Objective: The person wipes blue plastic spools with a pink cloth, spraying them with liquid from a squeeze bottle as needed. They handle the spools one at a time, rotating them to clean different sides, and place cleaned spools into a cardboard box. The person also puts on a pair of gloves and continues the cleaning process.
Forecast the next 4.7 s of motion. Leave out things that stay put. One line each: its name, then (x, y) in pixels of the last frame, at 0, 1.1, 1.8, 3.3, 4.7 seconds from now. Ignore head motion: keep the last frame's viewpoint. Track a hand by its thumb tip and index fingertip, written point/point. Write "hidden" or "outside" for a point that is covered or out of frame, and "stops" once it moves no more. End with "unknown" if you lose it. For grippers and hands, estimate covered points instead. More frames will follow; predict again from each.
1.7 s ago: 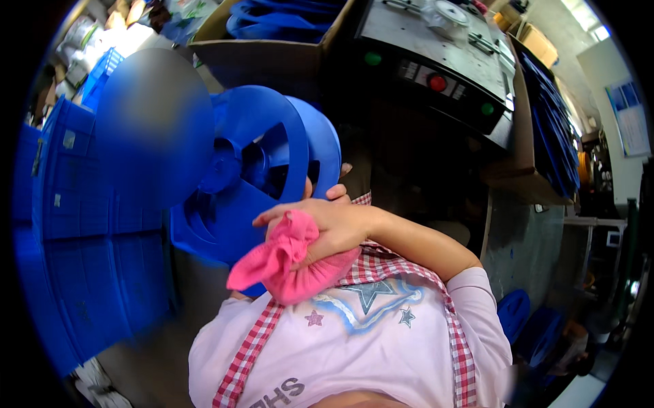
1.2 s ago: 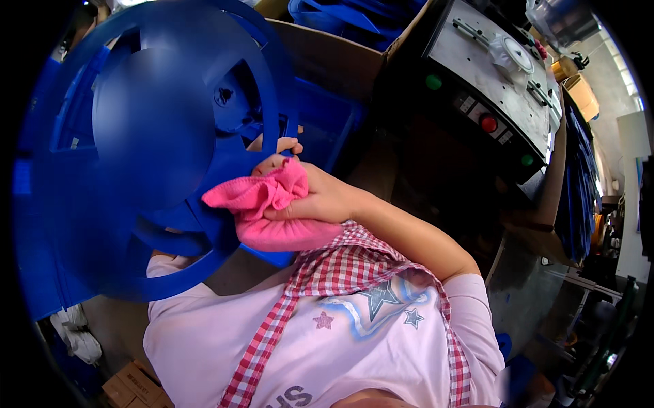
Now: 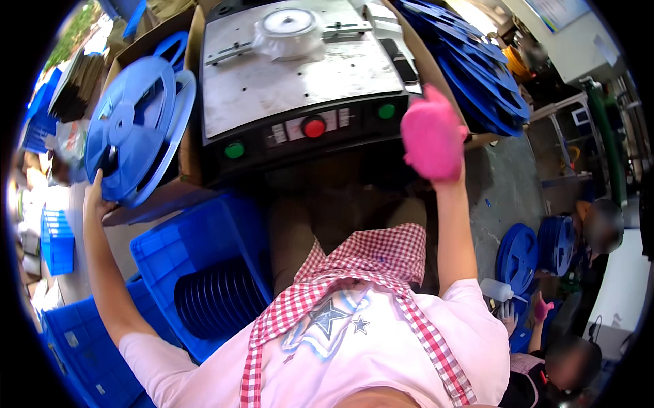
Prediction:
pink cloth: (432, 136) (426, 94) stops
blue spool half with hub: (125, 124) (145, 96) stops
left hand: (102, 169)/(109, 176) (270, 233)/(269, 203) (302, 301)/(299, 292) (281, 261)/(282, 252) (320, 346)/(318, 340)
right hand: (447, 124)/(430, 104) (334, 266)/(330, 260) (346, 242)/(345, 238) (335, 213)/(331, 211) (306, 218)/(306, 218)

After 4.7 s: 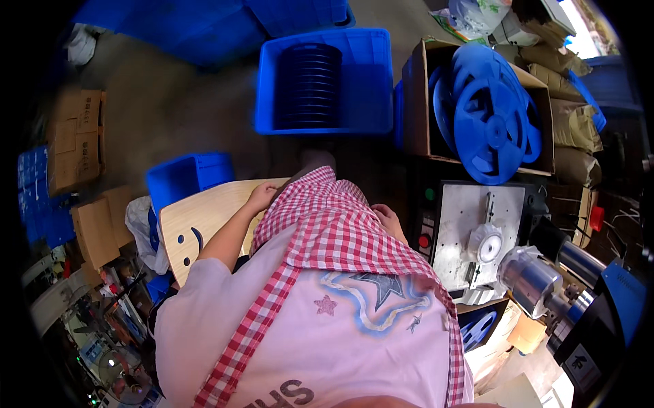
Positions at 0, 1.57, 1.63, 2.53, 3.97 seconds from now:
gray work glove: hidden outside outside outside (429, 53)
left hand: (274, 190)/(278, 188) outside outside outside (429, 53)/(447, 54)
right hand: (375, 211)/(373, 208) outside outside outside (412, 50)/(418, 48)

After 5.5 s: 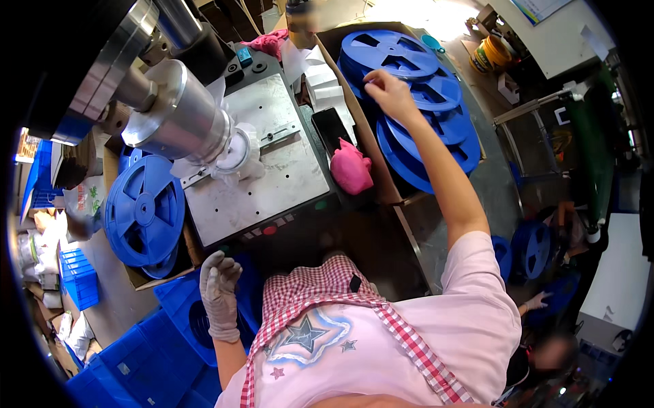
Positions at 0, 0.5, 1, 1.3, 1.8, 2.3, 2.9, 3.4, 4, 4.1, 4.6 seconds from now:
blue spool half with hub: (145, 210) (145, 210) (145, 210) (139, 201) (125, 256) (245, 252) (245, 289) (252, 275) (270, 277) stops
flat blue spool disc: (388, 54) (386, 58) (414, 103) (408, 89) (415, 99) (284, 325) (306, 281) (306, 284) (308, 282) stops
left hand: (212, 269)/(220, 254) (185, 240)/(188, 228) (143, 231)/(125, 231) (158, 206)/(128, 196) (139, 279)/(124, 268) (271, 286)/(259, 268) (278, 311)/(272, 285) (282, 304)/(264, 277) (291, 309)/(270, 285) (290, 312)/(265, 285) (289, 308)/(266, 281)
right hand: (349, 115)/(351, 105) (398, 71)/(399, 66) (466, 148)/(449, 127) (444, 119)/(451, 116) (422, 125)/(434, 108) (297, 348)/(287, 330) (310, 307)/(314, 275) (302, 304)/(295, 278) (297, 303)/(289, 278) stops

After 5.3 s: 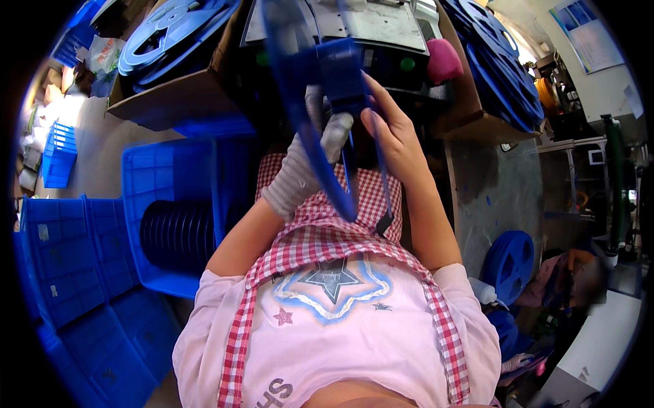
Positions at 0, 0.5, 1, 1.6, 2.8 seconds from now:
blue spool half with hub: (307, 82) (345, 32) outside stops
flat blue spool disc: (364, 87) outside outside stops
flat blue spool disc: (503, 76) (503, 76) (503, 76) (503, 76) (462, 53)
left hand: (347, 122)/(336, 91) (284, 10)/(299, 0) outside (252, 67)/(239, 30) (299, 1)/outside
right hand: (362, 115)/(365, 75) (382, 19)/outside outside (408, 70)/(418, 27) (469, 65)/(488, 62)

